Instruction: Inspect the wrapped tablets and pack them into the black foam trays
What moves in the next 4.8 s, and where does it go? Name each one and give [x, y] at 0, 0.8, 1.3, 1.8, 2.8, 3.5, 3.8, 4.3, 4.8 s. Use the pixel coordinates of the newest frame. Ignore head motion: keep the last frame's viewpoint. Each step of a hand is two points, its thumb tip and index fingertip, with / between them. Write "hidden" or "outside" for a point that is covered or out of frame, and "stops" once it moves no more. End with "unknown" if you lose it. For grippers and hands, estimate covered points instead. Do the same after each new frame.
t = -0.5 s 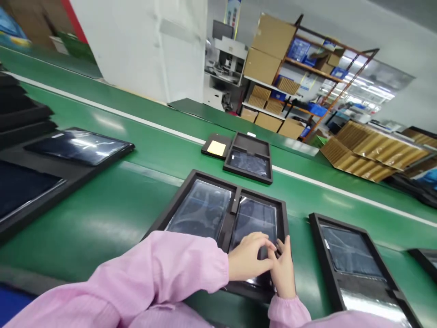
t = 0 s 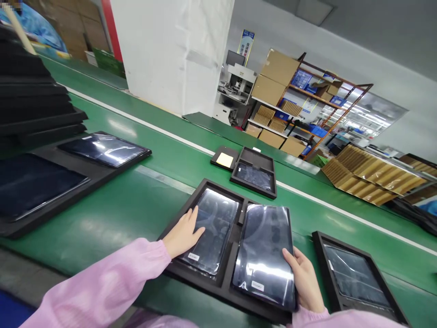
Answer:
film-wrapped black tablet: [265, 253] [215, 232] [233, 213] [238, 229] [241, 223] [247, 213] [243, 222] [244, 237] [248, 241]
film-wrapped black tablet: [210, 230] [183, 247] [224, 226] [225, 227] [232, 219] [237, 210] [233, 219] [233, 232] [237, 236]
left hand: [200, 226]/[194, 208] [213, 212]/[210, 215] [211, 219]/[201, 223] [235, 164]/[233, 189] [246, 166]/[240, 189] [250, 163]/[245, 186] [249, 165]/[242, 190] [252, 177]/[245, 199] [257, 180]/[250, 204]
right hand: [281, 246]/[279, 246] [232, 227]/[235, 240] [234, 228]/[232, 232] [207, 240]/[228, 212] [242, 230]/[242, 206] [247, 227]/[245, 205] [233, 246]/[242, 211] [231, 255]/[244, 215] [236, 251]/[248, 217]

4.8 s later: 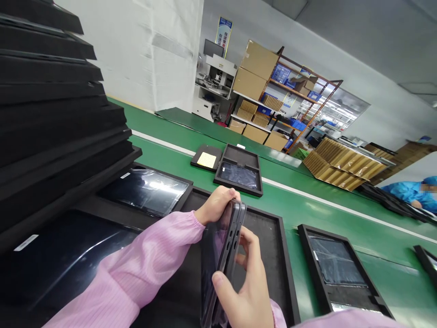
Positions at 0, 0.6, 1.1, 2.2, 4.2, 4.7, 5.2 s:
film-wrapped black tablet: [231, 260] [234, 259] [233, 253] [256, 243] [233, 252] [219, 229] [225, 225]
film-wrapped black tablet: [217, 258] [219, 258] [220, 252] [235, 249] [219, 251] [211, 230] [216, 225]
left hand: [238, 187]/[233, 212] [240, 190]/[235, 213] [237, 184]/[233, 208] [249, 186]/[238, 206] [222, 184]/[222, 201] [217, 162]/[221, 176] [223, 169]/[231, 170]
right hand: [218, 272]/[231, 229] [225, 266]/[232, 230] [232, 251]/[236, 224] [246, 247]/[245, 226] [218, 289]/[229, 232] [206, 303]/[203, 255] [207, 286]/[208, 241]

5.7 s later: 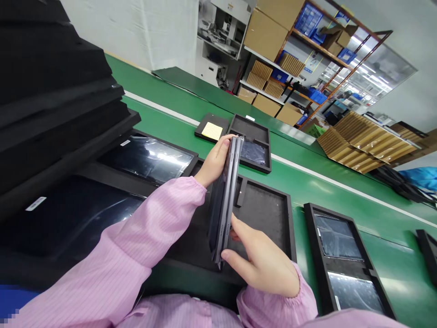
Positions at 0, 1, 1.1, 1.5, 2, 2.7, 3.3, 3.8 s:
film-wrapped black tablet: [231, 200] [234, 210] [235, 211] [236, 211] [236, 202] [239, 203] [235, 212] [235, 227]
film-wrapped black tablet: [221, 200] [224, 209] [225, 209] [225, 210] [225, 201] [226, 202] [225, 211] [225, 225]
left hand: [230, 138]/[238, 140] [237, 144]/[246, 144] [239, 145]/[247, 145] [241, 145]/[249, 145] [237, 141]/[244, 142] [238, 142]/[245, 142] [243, 146]/[252, 147] [245, 153]/[255, 157]
right hand: [225, 253]/[220, 212] [234, 240]/[227, 211] [234, 238]/[228, 211] [238, 234]/[227, 208] [240, 219]/[228, 196] [243, 222]/[229, 198] [230, 242]/[225, 210] [225, 234]/[241, 187]

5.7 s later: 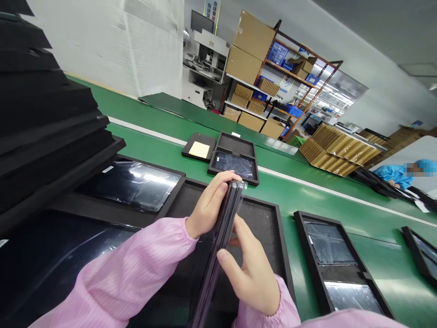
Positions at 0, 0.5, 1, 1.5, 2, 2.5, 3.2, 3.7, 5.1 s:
film-wrapped black tablet: [221, 254] [225, 247] [233, 218] [233, 227] [244, 218] [252, 221] [254, 231] [250, 240] [246, 262]
film-wrapped black tablet: [212, 252] [215, 241] [220, 217] [220, 226] [229, 218] [235, 220] [237, 228] [234, 236] [232, 257]
left hand: [226, 183]/[240, 182] [225, 170]/[224, 189] [229, 164]/[231, 179] [232, 169]/[233, 183] [244, 167]/[243, 181] [251, 172]/[248, 183] [253, 178]/[252, 188] [252, 184]/[253, 192] [253, 200]/[258, 208]
right hand: [216, 251]/[222, 208] [212, 249]/[214, 215] unknown

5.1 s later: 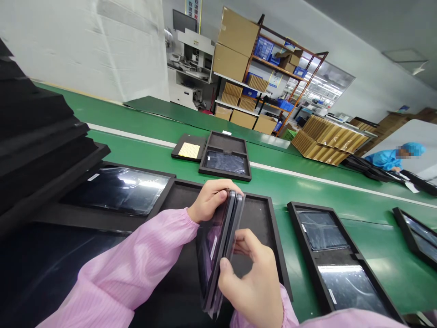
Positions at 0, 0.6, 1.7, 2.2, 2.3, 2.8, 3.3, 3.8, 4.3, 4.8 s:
film-wrapped black tablet: [227, 251] [232, 255] [224, 249] [224, 244] [224, 244] [224, 243] [223, 240] [223, 247] [225, 250] [248, 241]
film-wrapped black tablet: [213, 249] [217, 252] [210, 247] [210, 242] [210, 242] [210, 241] [209, 240] [207, 247] [209, 249] [225, 252]
left hand: [230, 192]/[242, 200] [234, 199]/[245, 205] [223, 194]/[246, 181] [220, 188]/[243, 176] [220, 187]/[243, 176] [220, 187]/[242, 175] [218, 187]/[241, 175] [218, 191]/[238, 191] [221, 194]/[236, 197] [243, 210]/[250, 207]
right hand: [227, 264]/[223, 251] [227, 272]/[223, 250] [224, 255]/[219, 232] [222, 266]/[217, 218] [220, 266]/[216, 218] [226, 238]/[216, 218] [225, 249]/[215, 218] [228, 253]/[214, 225] [225, 258]/[221, 225] [245, 243]/[241, 214]

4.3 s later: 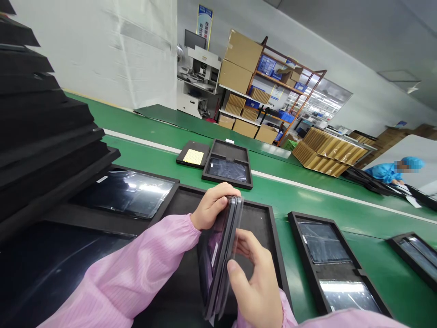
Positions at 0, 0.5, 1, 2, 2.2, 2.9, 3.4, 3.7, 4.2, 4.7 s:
film-wrapped black tablet: [228, 255] [251, 246] [257, 235] [262, 227] [264, 227] stops
film-wrapped black tablet: [214, 253] [229, 256] [231, 251] [232, 242] [233, 241] [234, 236] [234, 234] [234, 235] [234, 236] [233, 232]
left hand: [227, 200]/[239, 204] [247, 216]/[253, 214] [249, 216]/[255, 214] [253, 210]/[257, 208] [255, 209]/[258, 208] [258, 207]/[262, 206] [260, 207]/[263, 206] [260, 207]/[263, 207] [259, 208]/[262, 207] [257, 205]/[259, 204]
right hand: [228, 264]/[225, 231] [248, 249]/[244, 221] [252, 243]/[247, 224] [256, 234]/[252, 222] [258, 237]/[254, 220] [262, 232]/[259, 216] [263, 235]/[259, 217] [261, 235]/[259, 217] [261, 234]/[259, 219] [256, 229]/[255, 215]

